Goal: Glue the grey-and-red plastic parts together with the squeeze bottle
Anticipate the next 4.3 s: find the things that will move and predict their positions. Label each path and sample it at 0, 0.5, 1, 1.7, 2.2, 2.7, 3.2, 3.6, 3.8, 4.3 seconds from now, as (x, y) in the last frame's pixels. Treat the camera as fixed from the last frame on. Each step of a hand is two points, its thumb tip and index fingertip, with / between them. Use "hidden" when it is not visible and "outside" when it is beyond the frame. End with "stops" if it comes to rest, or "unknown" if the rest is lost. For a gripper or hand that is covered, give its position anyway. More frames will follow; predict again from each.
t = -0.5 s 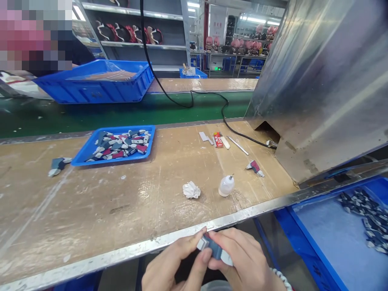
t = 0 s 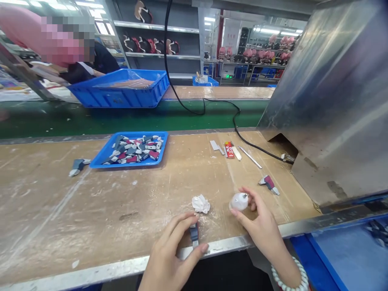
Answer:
translucent squeeze bottle: (239, 201) (255, 206) (250, 216) (230, 235) (240, 234) (236, 233) (230, 230) (224, 228) stops
grey-and-red plastic part: (194, 234) (183, 220) (189, 223) (188, 227) (188, 224) (190, 225) stops
left hand: (199, 238)/(198, 220) (181, 230)/(176, 215) (178, 233)/(185, 228) (174, 243)/(189, 239) (178, 241)/(188, 234) (179, 243)/(191, 234) (180, 242)/(193, 233) (180, 244)/(192, 236) stops
right hand: (235, 207)/(242, 192) (249, 217)/(253, 202) (245, 219)/(253, 207) (219, 238)/(224, 226) (236, 234)/(234, 224) (232, 235)/(231, 225) (223, 232)/(226, 223) (218, 228)/(220, 220) (219, 227)/(220, 221) (222, 224)/(220, 221)

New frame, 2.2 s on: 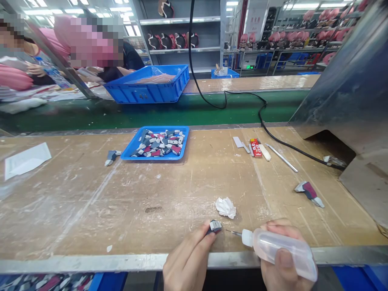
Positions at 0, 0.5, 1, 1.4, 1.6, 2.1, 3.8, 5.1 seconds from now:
translucent squeeze bottle: (281, 252) (277, 250) (270, 245) (261, 241) (260, 242) (259, 240) (322, 272) (301, 258)
grey-and-red plastic part: (213, 227) (215, 229) (217, 229) (218, 229) (218, 230) (218, 230) hidden (230, 239)
right hand: (275, 251)/(268, 235) (270, 252)/(266, 237) (260, 247)/(260, 234) (253, 240)/(252, 229) (254, 240)/(252, 230) (258, 237)/(252, 230) (288, 254)/(282, 243) (266, 240)/(277, 247)

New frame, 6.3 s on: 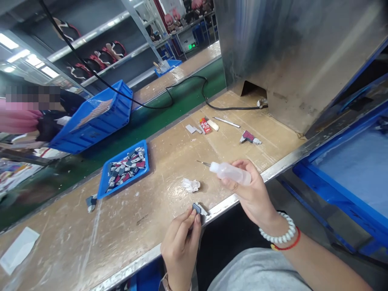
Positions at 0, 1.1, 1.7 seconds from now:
translucent squeeze bottle: (232, 174) (210, 179) (210, 179)
grey-and-red plastic part: (199, 209) (213, 286) outside
left hand: (196, 219)/(199, 219) outside/(208, 267) outside/(211, 280)
right hand: (222, 181)/(232, 169) outside/(201, 289) outside

